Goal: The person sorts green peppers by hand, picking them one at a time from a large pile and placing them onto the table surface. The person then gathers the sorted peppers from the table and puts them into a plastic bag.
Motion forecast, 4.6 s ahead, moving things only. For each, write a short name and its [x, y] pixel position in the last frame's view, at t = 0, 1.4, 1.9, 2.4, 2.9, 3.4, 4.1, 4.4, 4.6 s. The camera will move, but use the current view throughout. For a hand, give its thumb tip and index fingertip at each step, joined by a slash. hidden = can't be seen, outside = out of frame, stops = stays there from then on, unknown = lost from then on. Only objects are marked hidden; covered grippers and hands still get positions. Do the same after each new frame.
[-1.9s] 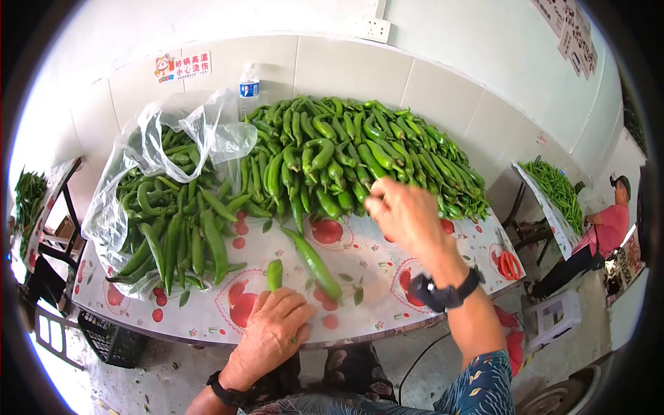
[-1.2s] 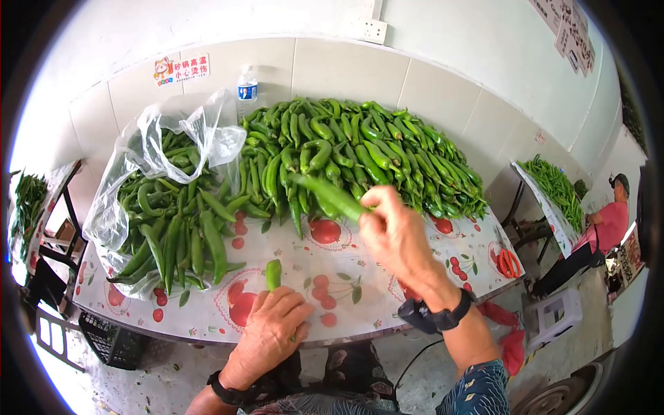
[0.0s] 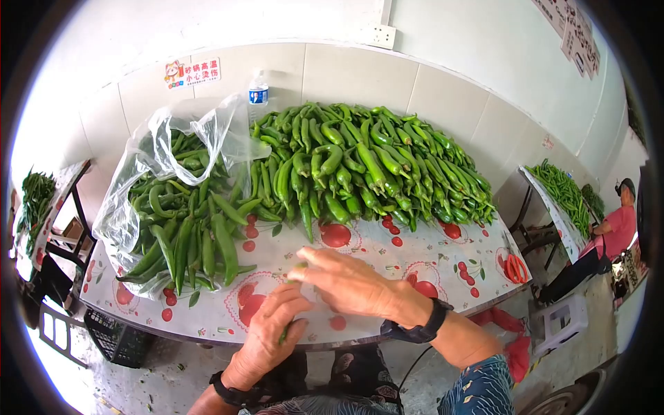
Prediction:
light green pepper: [295, 276] [350, 151] hidden hidden hidden hidden hidden hidden hidden
large thick green pepper: [226, 248] [226, 248] [226, 248] [226, 248] [226, 248] [226, 248] [217, 216] [239, 241] [237, 247]
clear plastic bag of peppers: [176, 191] [176, 191] [176, 191] [176, 191] [169, 184] [166, 184] stops
left hand: [303, 323]/[309, 304] [312, 331]/[317, 311] [271, 332]/[273, 310] [180, 288]/[179, 244] [155, 243]/[164, 203] [155, 235]/[163, 214] [236, 263]/[250, 229] [224, 250]/[237, 222] [223, 245]/[217, 207]
right hand: [320, 286]/[297, 273] [352, 150]/[361, 145] [353, 320]/[347, 303] [359, 328]/[355, 315] [359, 327]/[359, 316] [359, 324]/[357, 314] stops

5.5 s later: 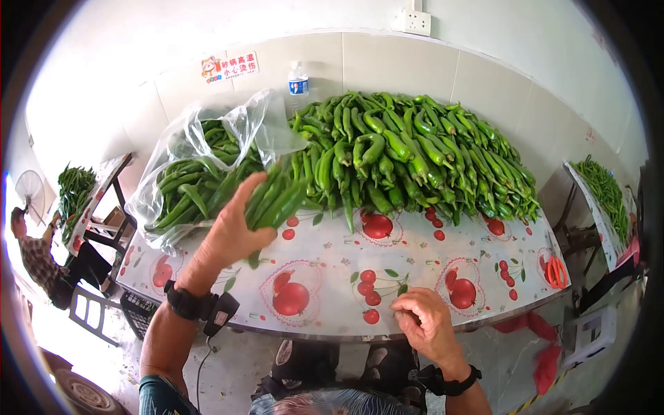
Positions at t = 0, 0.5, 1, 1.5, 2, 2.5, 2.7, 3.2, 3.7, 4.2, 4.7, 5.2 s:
large thick green pepper: [284, 205] [327, 256] [312, 259] stops
medium green pepper: [273, 201] [332, 242] [316, 242] stops
long light green pepper: [266, 195] [336, 230] [331, 229] [323, 230] stops
slim dark green pepper: [256, 195] [331, 229] [314, 218] [303, 213] stops
plump dark green pepper: hidden hidden hidden hidden hidden hidden hidden hidden hidden [219, 189] [225, 167] [317, 155]
left hand: [266, 230]/[262, 171] [294, 263]/[315, 231] [303, 239]/[307, 226] [289, 169]/[307, 166] [311, 164]/[313, 161] [310, 156]/[307, 148] [304, 162]/[304, 155] [289, 191]/[289, 189] [267, 190]/[267, 184] [256, 183]/[247, 184] [195, 184]/[199, 195] [299, 171]/[300, 174]

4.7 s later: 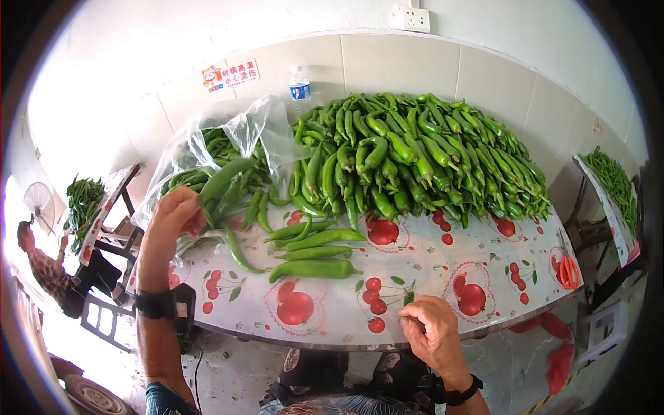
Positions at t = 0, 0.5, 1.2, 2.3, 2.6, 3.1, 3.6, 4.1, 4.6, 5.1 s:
large thick green pepper: [313, 270] [313, 270] [313, 270] [331, 276] [328, 291] [329, 289] [327, 288] [331, 288] [326, 289] [321, 281]
medium green pepper: [316, 252] [316, 252] [316, 252] [336, 260] [331, 276] [333, 272] [338, 258] [333, 141] [319, 162] hidden
long light green pepper: [328, 237] [328, 237] [328, 237] [351, 242] [344, 250] [357, 246] [361, 244] [357, 251] [353, 254] [358, 245]
small curved green pepper: [303, 232] [303, 232] [303, 232] hidden hidden hidden hidden [337, 255] stops
slim dark green pepper: [296, 229] [296, 229] [296, 229] [319, 247] [303, 266] [290, 267] [276, 262] [270, 261] stops
plump dark green pepper: [223, 179] [319, 162] [320, 162] [319, 168] [319, 168] [319, 168] [319, 168] hidden hidden hidden
left hand: [195, 197]/[200, 208] [301, 178]/[302, 181] [310, 176]/[308, 186] [307, 285]/[312, 251] [302, 302]/[302, 271] [318, 300]/[311, 264] [315, 298]/[305, 263] [320, 301]/[310, 275] [318, 301]/[310, 275] [317, 295]/[309, 272]
right hand: [404, 322]/[404, 314] [405, 322]/[405, 315] [406, 322]/[406, 313] [406, 321]/[405, 313] [404, 325]/[405, 315] [367, 277]/[358, 257] [377, 251]/[378, 246] [366, 146]/[369, 137] [324, 173]/[325, 165] [354, 287]/[359, 271]

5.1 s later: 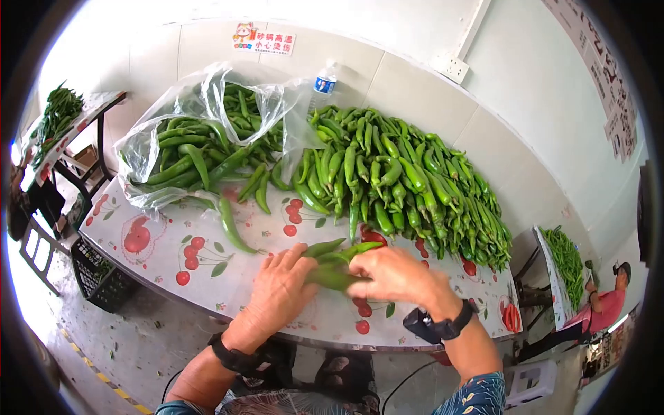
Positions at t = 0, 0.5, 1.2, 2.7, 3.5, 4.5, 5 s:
large thick green pepper: [332, 276] [344, 281] [375, 168] stops
long light green pepper: [355, 250] [357, 250] hidden [362, 275] [342, 247] [394, 150] hidden
small curved green pepper: [331, 257] [334, 257] hidden [335, 265] hidden [319, 266] [325, 266]
right hand: [355, 288]/[359, 274] [376, 296]/[373, 272] [379, 180]/[375, 162] [388, 278]/[390, 268] [367, 212]/[367, 223] [399, 160]/[402, 157] [376, 151]/[383, 159]

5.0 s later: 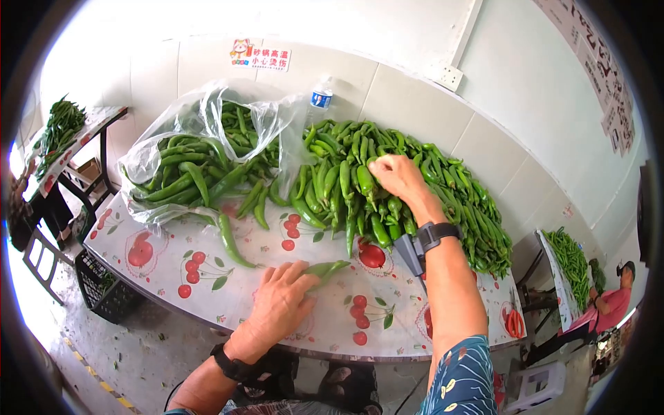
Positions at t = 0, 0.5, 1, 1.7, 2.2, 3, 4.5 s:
small curved green pepper: [323, 279] [318, 282] [327, 271] [338, 245] [403, 158] hidden hidden
slim dark green pepper: [325, 269] [315, 270] [316, 281] [319, 283] [326, 285] [321, 267] [390, 172]
left hand: [310, 301]/[314, 280] [302, 292]/[306, 280] [304, 292]/[303, 280] [306, 293]/[307, 281] [307, 295]/[307, 282] [294, 278]/[298, 260] [312, 310]/[317, 298]
right hand: [370, 164]/[378, 172] [340, 278]/[331, 267] [332, 268]/[323, 254] [338, 245]/[334, 238] [404, 157]/[409, 155] [338, 270]/[335, 260] [378, 298]/[371, 279]

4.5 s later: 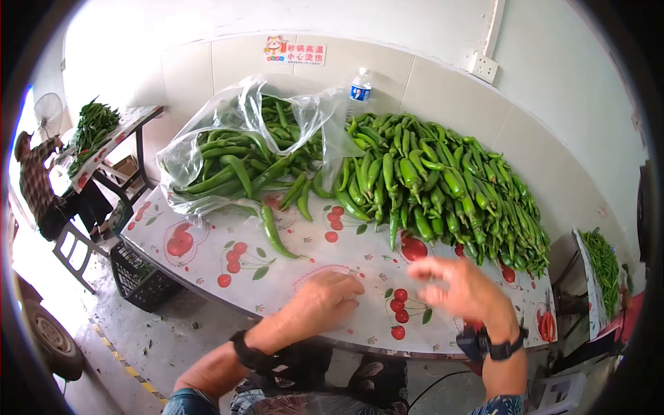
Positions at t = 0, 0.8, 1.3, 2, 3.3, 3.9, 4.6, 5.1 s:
long pointed green pepper: hidden hidden hidden hidden [308, 244] [308, 244] [314, 240] [329, 247]
short plump green pepper: hidden hidden hidden hidden [337, 248] [337, 248] [335, 248] [350, 253]
handful of green peppers: hidden hidden hidden hidden hidden [293, 181] [291, 212] [301, 225]
left hand: [352, 302]/[358, 290] [303, 162]/[310, 132] [310, 156]/[311, 139] [308, 157]/[326, 148] [321, 167]/[325, 147] [303, 175]/[315, 163] [303, 226]/[310, 222] [304, 191]/[314, 173]
right hand: [420, 291]/[414, 271] [438, 319]/[438, 310] stops

